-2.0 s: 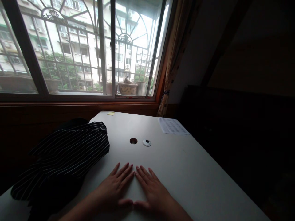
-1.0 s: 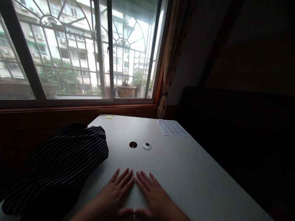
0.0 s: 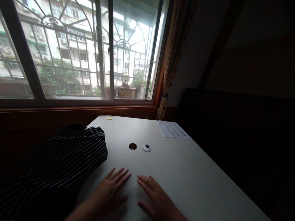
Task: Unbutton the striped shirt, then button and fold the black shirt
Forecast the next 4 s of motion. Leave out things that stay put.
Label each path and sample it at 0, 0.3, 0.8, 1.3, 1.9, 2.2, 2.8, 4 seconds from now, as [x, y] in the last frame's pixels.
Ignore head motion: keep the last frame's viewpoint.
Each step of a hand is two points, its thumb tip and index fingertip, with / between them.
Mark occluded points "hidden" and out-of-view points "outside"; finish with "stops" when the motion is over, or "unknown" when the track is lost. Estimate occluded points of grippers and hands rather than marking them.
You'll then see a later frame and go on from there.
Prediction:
black shirt with white stripes: [57, 169] [57, 169] [56, 170] [68, 180] [65, 180] [67, 181] [72, 186] [75, 177]
plain black shirt: [72, 128] [72, 128] [72, 128] [72, 128] [72, 128] [72, 128] [72, 128] [117, 157]
left hand: [125, 196]/[132, 174] [99, 162]/[104, 150] [97, 160]/[98, 161] [127, 195]/[127, 202] [98, 171]/[102, 162] [104, 176]/[109, 177] [134, 211]/[136, 215] [101, 163]/[102, 157]
right hand: [140, 205]/[137, 181] [148, 189]/[142, 184] [148, 190]/[142, 187] [141, 204]/[136, 182] [140, 205]/[134, 187] [142, 205]/[135, 186] [136, 203]/[134, 200] [146, 202]/[145, 205]

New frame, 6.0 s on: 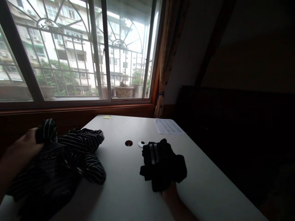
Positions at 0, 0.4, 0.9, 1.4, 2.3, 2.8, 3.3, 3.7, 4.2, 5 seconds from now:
black shirt with white stripes: [71, 166] [68, 165] [68, 164] [68, 164] [64, 160] [62, 162] [58, 164] stops
plain black shirt: hidden hidden [139, 178] [148, 179] [146, 180] [145, 181] [146, 179] [149, 182] [146, 185] [144, 187]

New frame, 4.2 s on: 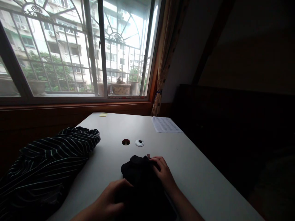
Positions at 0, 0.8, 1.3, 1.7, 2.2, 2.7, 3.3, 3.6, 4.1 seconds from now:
plain black shirt: [144, 187] [142, 189] [141, 191] [138, 194] [138, 196] [138, 201] [135, 204] [135, 206] [119, 181]
left hand: [128, 205]/[132, 193] [124, 194]/[128, 185] [125, 188]/[124, 193] [124, 184]/[124, 189] [120, 175]/[123, 182] [126, 182]/[127, 165] [128, 194]/[128, 167] [126, 194]/[130, 179] [113, 166]/[111, 158]
right hand: [153, 165]/[149, 161] [153, 165]/[151, 164] [150, 166]/[149, 168] [149, 167]/[148, 169] [150, 167]/[148, 165] [150, 168]/[146, 164] [139, 184]/[133, 174] [139, 183]/[136, 176] [141, 181]/[136, 172]

